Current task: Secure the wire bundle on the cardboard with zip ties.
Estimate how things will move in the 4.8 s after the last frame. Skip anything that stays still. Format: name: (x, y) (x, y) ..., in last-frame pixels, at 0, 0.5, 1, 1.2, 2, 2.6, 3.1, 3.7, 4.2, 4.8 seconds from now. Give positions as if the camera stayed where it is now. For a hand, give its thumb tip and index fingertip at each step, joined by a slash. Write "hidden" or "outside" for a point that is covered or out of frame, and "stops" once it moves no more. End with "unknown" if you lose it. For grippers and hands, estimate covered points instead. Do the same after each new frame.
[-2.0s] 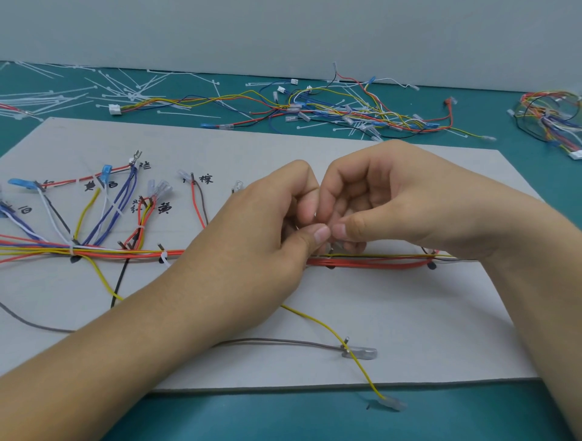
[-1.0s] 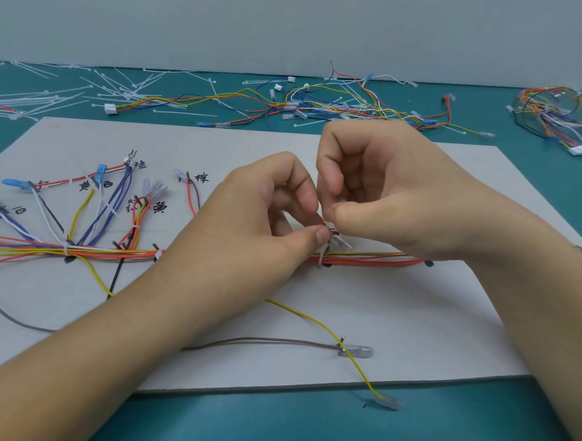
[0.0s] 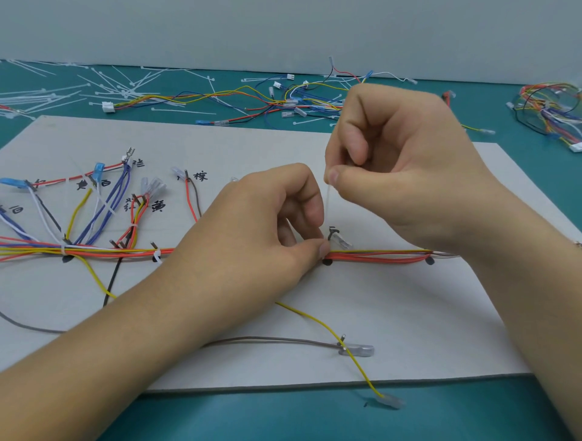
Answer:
white zip tie: (327, 216) (328, 227) (328, 224) (328, 225) (333, 230) (344, 217) (336, 220) (255, 212) (245, 207) (245, 207)
left hand: (327, 245)/(314, 225) (326, 247)/(320, 222) (328, 249)/(316, 222) (327, 250)/(313, 220) (331, 252)/(330, 235) (334, 251)/(328, 250) (321, 245)/(325, 252) (249, 248)/(275, 231) (286, 221)/(264, 217) (287, 202)/(275, 212)
right hand: (341, 178)/(357, 159) (340, 205)/(330, 188) (332, 191)/(331, 174) (338, 191)/(346, 174) (359, 170)/(363, 160) (436, 233)/(437, 233) (447, 215)/(441, 234) (384, 222)/(382, 219) (355, 199)/(363, 209) (349, 123)/(333, 125)

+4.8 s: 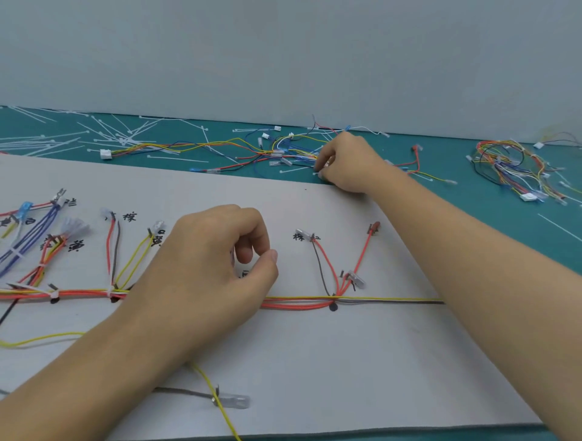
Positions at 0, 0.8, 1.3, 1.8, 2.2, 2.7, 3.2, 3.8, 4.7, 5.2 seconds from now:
white zip tie: (321, 174) (311, 189) (339, 223) (328, 261) (323, 274) (324, 281) (325, 281) (325, 281) (321, 302) (337, 295)
left hand: (274, 252)/(263, 263) (275, 265)/(271, 267) (313, 307)/(313, 312) (312, 299)/(309, 300) (334, 343)/(329, 335) (357, 350)/(327, 334) (363, 358)/(329, 335) (317, 334)/(307, 342) (325, 305)/(309, 311) (339, 308)/(329, 309)
right hand: (330, 173)/(316, 174) (296, 148)/(300, 146) (343, 201)/(345, 197) (330, 239)/(331, 236) (320, 252)/(321, 248) (321, 258)/(324, 259) (320, 260)/(324, 261) (322, 260)/(324, 262) (323, 264)/(327, 265) (329, 282)/(331, 276)

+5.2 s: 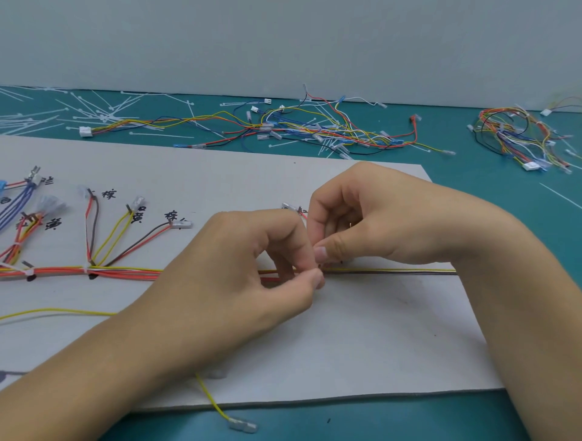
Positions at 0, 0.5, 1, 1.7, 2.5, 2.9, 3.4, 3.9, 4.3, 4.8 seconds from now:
white zip tie: (320, 267) (312, 266) (299, 274) (313, 259) (311, 260) (313, 263) (308, 261) (310, 254) (316, 260) (318, 253)
left hand: (320, 280)/(309, 281) (314, 258)/(303, 248) (295, 252)/(311, 256) (303, 252)/(308, 232) (303, 257)/(306, 237) (308, 259)/(310, 233) (310, 255)/(307, 233) (312, 255)/(311, 243) (319, 261)/(310, 260) (313, 260)/(314, 268)
right hand: (314, 255)/(316, 249) (328, 264)/(323, 254) (327, 260)/(321, 251) (321, 256)/(319, 246) (320, 259)/(314, 251) (320, 262)/(313, 258) (314, 262)/(313, 253) (320, 252)/(316, 251) (318, 256)/(320, 255) (330, 238)/(321, 247)

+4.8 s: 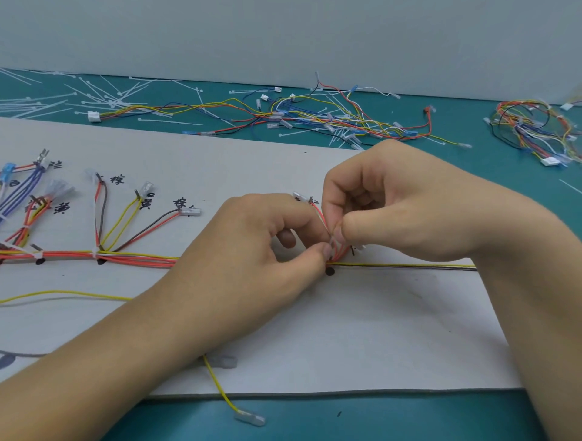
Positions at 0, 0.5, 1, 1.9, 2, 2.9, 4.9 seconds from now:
white zip tie: (332, 243) (332, 241) (333, 238) (336, 218) (337, 218) (327, 256) hidden
white cardboard layout board: (141, 246) (141, 246) (141, 246) (141, 246) (141, 246) (141, 246) (262, 251)
multicolored wire bundle: (101, 256) (101, 256) (101, 256) (101, 256) (101, 256) (101, 256) (227, 265)
left hand: (327, 250)/(327, 259) (330, 247)/(329, 255) (334, 249)/(333, 249) (334, 254)/(326, 255) (330, 254)/(323, 255) (235, 244)/(246, 189) unknown
right hand: (345, 228)/(335, 238) (346, 217)/(339, 226) (349, 212)/(343, 221) (353, 192)/(349, 199) (355, 190)/(352, 197) (281, 224)/(285, 222) (337, 255)/(347, 256)

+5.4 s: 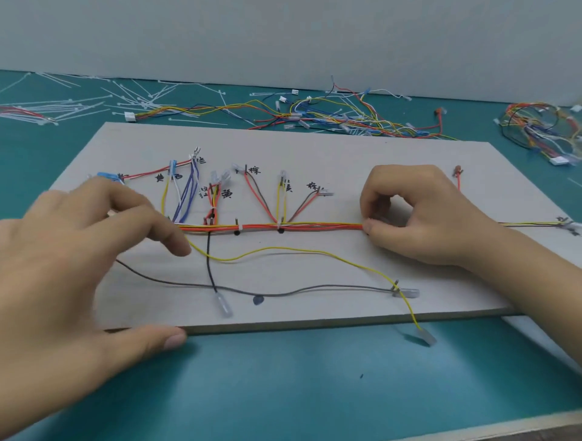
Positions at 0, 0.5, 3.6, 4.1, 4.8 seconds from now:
white zip tie: hidden hidden hidden (344, 132) (332, 120)
yellow wire with clear terminal: (305, 251) (309, 253) (272, 316) (274, 313) (279, 309)
right hand: (373, 224)/(373, 222) (328, 154)/(330, 158) (348, 121)/(332, 120) (341, 125)/(338, 127) (342, 88)/(330, 84)

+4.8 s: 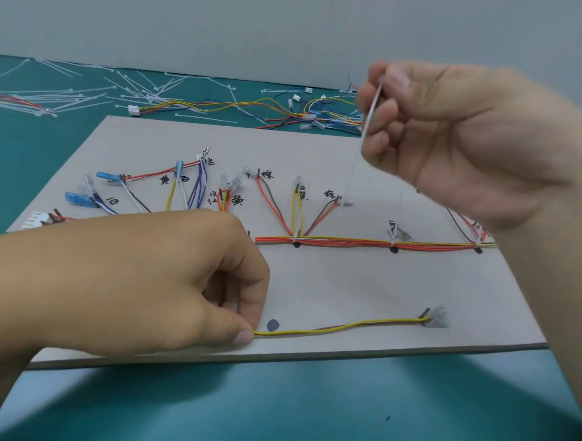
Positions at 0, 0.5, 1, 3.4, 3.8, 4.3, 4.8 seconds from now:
white zip tie: (366, 127) (347, 199) (346, 205) (281, 279) (283, 281) (285, 290) (288, 287)
yellow wire with clear terminal: (291, 332) (291, 332) (291, 332) (314, 327) stops
left hand: (242, 324)/(240, 313) (255, 312)/(253, 301) (243, 315)/(251, 291) (305, 312)/(293, 300) (283, 294)/(283, 294) (279, 291)/(256, 283) (281, 287)/(241, 291)
right hand: (383, 91)/(369, 85) (366, 157)/(353, 157) (359, 164)/(344, 165) (272, 243)/(276, 253) (276, 260)/(280, 267) (295, 293)/(291, 270) (302, 294)/(293, 270)

